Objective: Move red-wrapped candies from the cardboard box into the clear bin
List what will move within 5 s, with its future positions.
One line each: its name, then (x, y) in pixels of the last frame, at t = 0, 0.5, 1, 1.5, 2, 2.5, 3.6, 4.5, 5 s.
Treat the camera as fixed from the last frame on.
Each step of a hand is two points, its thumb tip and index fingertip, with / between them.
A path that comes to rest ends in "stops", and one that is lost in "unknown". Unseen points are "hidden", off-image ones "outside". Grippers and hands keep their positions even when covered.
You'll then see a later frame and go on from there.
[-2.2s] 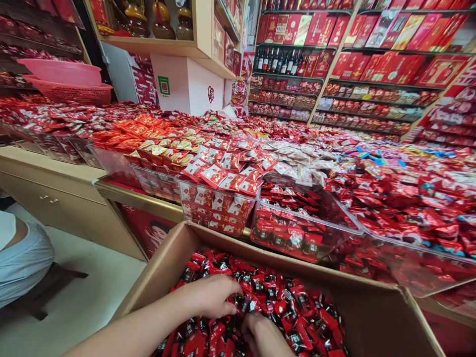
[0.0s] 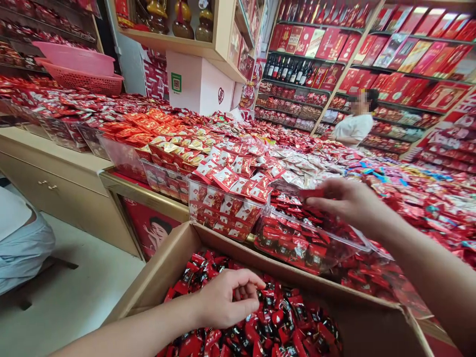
red and black wrapped candy: hidden hidden hidden hidden hidden (269, 299) (408, 278) (369, 273) (319, 216)
left hand: (258, 308)/(265, 292) (249, 311)/(261, 306) (245, 318)/(256, 312) (239, 323)/(247, 316) (221, 341)/(229, 343) (263, 291)/(263, 288) (318, 234)/(316, 240) (318, 242)/(307, 245) (320, 240)/(313, 253)
right hand: (309, 203)/(314, 201) (287, 224)/(291, 224) (285, 214)/(292, 220) (285, 216)/(284, 218) (291, 252)/(281, 248) (274, 304)/(266, 304) (422, 287)/(415, 277) (383, 287)/(373, 272) (322, 222)/(317, 219)

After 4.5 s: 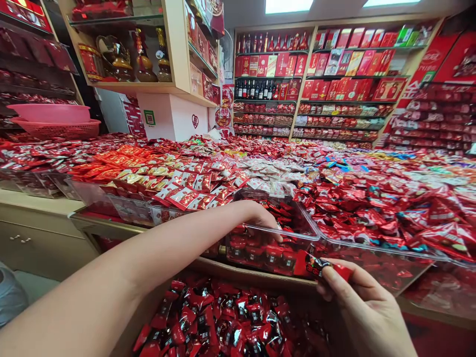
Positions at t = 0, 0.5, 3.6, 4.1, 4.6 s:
red and black wrapped candy: (319, 267) (279, 219) hidden hidden hidden
left hand: (281, 245)/(275, 251) (275, 243)/(274, 257) outside outside (237, 298)/(234, 305)
right hand: (328, 278)/(324, 265) (281, 225)/(278, 222) (270, 239)/(282, 249) (270, 218)/(279, 226) (249, 295)/(246, 289)

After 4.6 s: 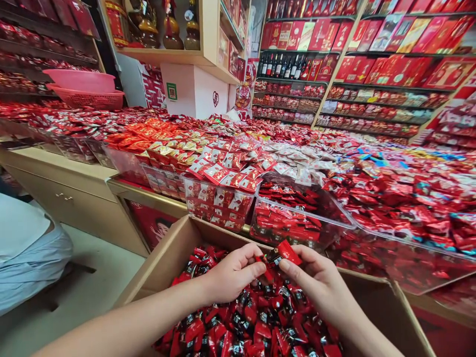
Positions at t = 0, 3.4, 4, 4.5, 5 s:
left hand: (269, 265)/(264, 270) (298, 219)/(289, 218) (287, 225)/(289, 220) (287, 225)/(288, 218) (290, 224)/(294, 222)
right hand: (282, 264)/(276, 259) (309, 221)/(300, 221) (311, 220)/(302, 219) (314, 222)/(305, 220) unknown

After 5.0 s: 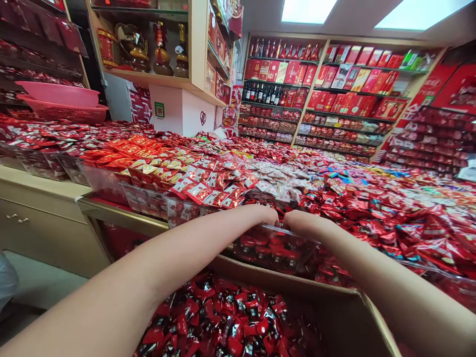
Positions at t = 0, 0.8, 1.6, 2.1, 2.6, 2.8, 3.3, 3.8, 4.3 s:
red and black wrapped candy: hidden hidden hidden hidden (235, 339) (239, 328) (243, 314) (245, 299) (237, 307)
left hand: (273, 242)/(276, 239) (267, 243)/(270, 239) (277, 236)/(274, 233) (255, 334)/(261, 337) unknown

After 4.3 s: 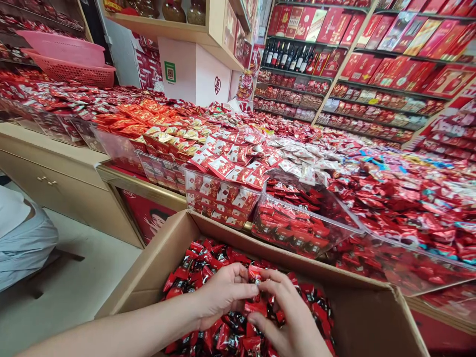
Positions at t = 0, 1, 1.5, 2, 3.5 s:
red and black wrapped candy: (256, 281) (270, 187) (273, 189) hidden hidden
left hand: (260, 289)/(256, 277) (251, 289)/(251, 285) (237, 313)/(241, 307) (219, 325)/(222, 337) (247, 264)/(245, 276)
right hand: (258, 310)/(258, 288) (269, 199)/(268, 196) (270, 200)/(271, 192) (283, 178)/(281, 179) (257, 301)/(245, 273)

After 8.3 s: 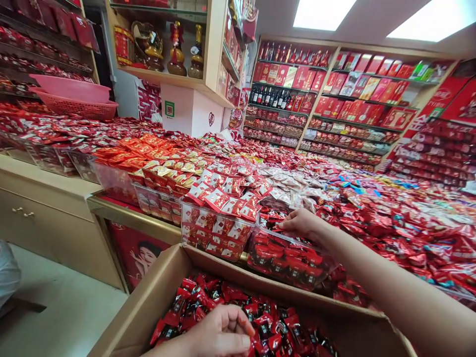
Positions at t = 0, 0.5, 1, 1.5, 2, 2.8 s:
red and black wrapped candy: hidden hidden hidden (251, 346) (263, 343) (255, 309)
left hand: (254, 345)/(252, 336) outside unknown
right hand: (277, 225)/(284, 225) (280, 217)/(285, 222) outside (265, 346)/(260, 349) (263, 319)/(265, 331) (257, 339)/(258, 315)

